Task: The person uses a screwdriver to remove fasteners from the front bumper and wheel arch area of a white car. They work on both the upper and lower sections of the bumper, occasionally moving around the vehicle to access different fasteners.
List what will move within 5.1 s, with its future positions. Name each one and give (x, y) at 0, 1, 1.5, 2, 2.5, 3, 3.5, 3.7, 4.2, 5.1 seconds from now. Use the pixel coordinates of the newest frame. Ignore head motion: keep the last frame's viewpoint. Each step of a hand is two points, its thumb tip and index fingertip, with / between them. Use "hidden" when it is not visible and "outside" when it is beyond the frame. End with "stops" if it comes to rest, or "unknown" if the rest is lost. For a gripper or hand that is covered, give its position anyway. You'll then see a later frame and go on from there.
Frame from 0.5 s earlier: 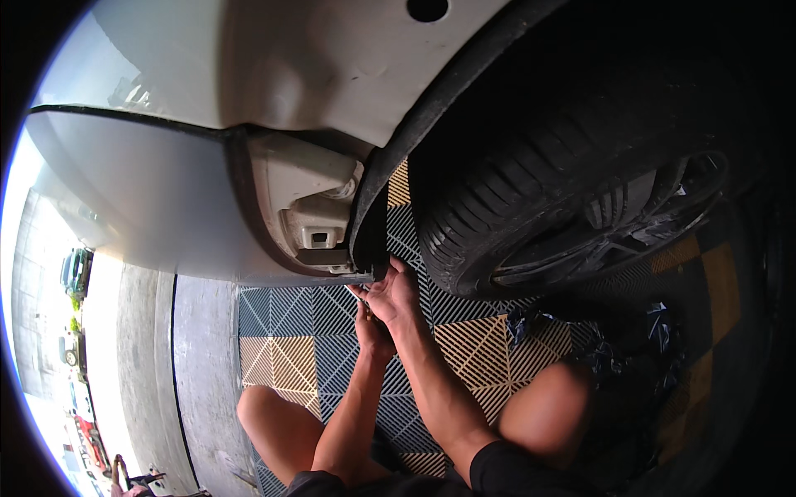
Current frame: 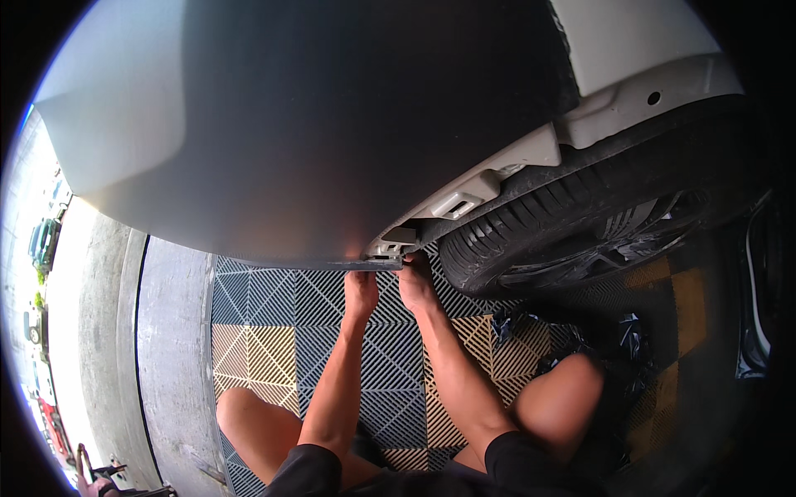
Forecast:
black and yellow screwdriver: (369, 292) (379, 267) (393, 250) (393, 251) (398, 256) (400, 256) (402, 251) (414, 257) (401, 246) (402, 257)
left hand: (372, 265)/(374, 258) (391, 255)/(395, 245) (405, 247)/(406, 241) (402, 245)/(406, 244) (397, 260)/(396, 248) (395, 277)/(398, 257) (399, 258)/(394, 255) (412, 271)/(416, 270) (397, 257)/(390, 256) (394, 257)/(410, 273)
right hand: (386, 252)/(385, 255) (394, 234)/(394, 225) (396, 227)/(398, 211) (399, 229)/(400, 216) (393, 227)/(397, 222) (392, 228)/(394, 227) (387, 231)/(389, 230) (387, 236)/(386, 233) (389, 238)/(386, 237) (395, 234)/(394, 236)

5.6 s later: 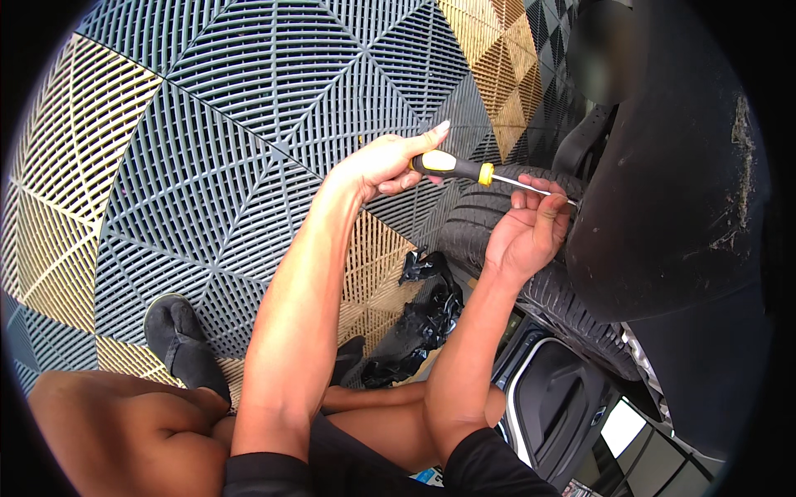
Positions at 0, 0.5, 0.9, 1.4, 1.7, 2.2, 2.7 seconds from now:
left hand: (444, 130)/(438, 177) (443, 130)/(444, 164) (448, 146)/(456, 133) (440, 162)/(449, 141) (451, 123)/(437, 167) (444, 112)/(448, 152) (443, 168)/(448, 171)

